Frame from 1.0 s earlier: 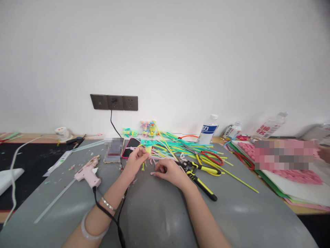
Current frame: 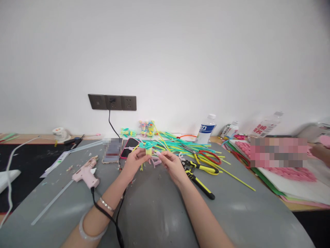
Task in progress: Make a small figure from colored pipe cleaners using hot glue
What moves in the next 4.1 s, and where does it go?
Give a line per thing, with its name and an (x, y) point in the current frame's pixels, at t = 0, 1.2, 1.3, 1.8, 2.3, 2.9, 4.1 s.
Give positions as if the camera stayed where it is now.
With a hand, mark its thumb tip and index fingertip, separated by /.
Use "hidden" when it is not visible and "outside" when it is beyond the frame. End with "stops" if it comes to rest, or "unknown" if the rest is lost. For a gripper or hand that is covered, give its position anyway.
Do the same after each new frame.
yellow and teal pipe cleaner figure: (148, 150) (153, 154) stops
left hand: (151, 155)/(151, 151) (154, 159)/(155, 156) (154, 160)/(155, 156) (155, 160)/(154, 158) (155, 160)/(155, 158) stops

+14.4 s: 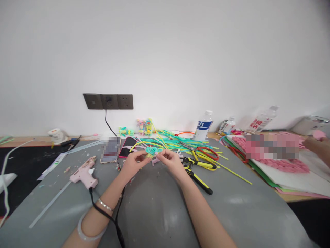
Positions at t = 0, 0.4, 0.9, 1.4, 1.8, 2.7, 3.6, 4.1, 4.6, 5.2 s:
right hand: (156, 154)/(160, 159) (157, 153)/(159, 158) (157, 154)/(161, 160) (157, 154)/(161, 160) (158, 152)/(160, 158) (158, 152)/(161, 159) (157, 154)/(161, 160) (158, 153)/(162, 159) (161, 150)/(161, 157) (157, 161)/(155, 174)

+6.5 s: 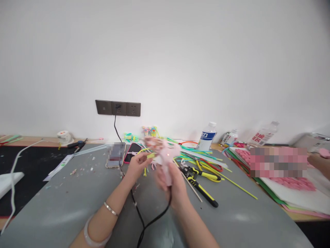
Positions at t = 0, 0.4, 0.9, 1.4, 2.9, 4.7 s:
pink hot glue gun: (166, 154) (188, 168) (186, 168) (185, 169) (185, 170) (80, 181)
right hand: (168, 161)/(157, 165) (188, 174)/(177, 171) (185, 176)/(175, 173) (184, 177)/(174, 174) (183, 177)/(174, 178) (81, 200)/(87, 168)

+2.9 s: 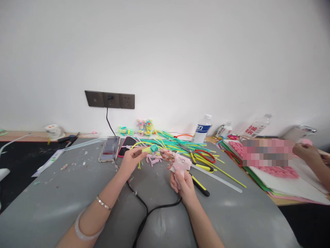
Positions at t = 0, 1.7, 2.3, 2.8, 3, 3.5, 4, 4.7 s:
pink hot glue gun: (178, 163) (70, 176) (73, 179) stops
black and yellow pliers: (196, 174) (196, 174) (185, 168) (194, 166) (196, 164) (180, 161) (173, 162) (174, 162)
right hand: (176, 170)/(168, 171) (72, 195)/(77, 163) (178, 169)/(179, 168) (193, 174)/(196, 176) (195, 174)/(196, 175) (179, 172)/(177, 177) (172, 173)/(168, 177) (172, 173)/(168, 175)

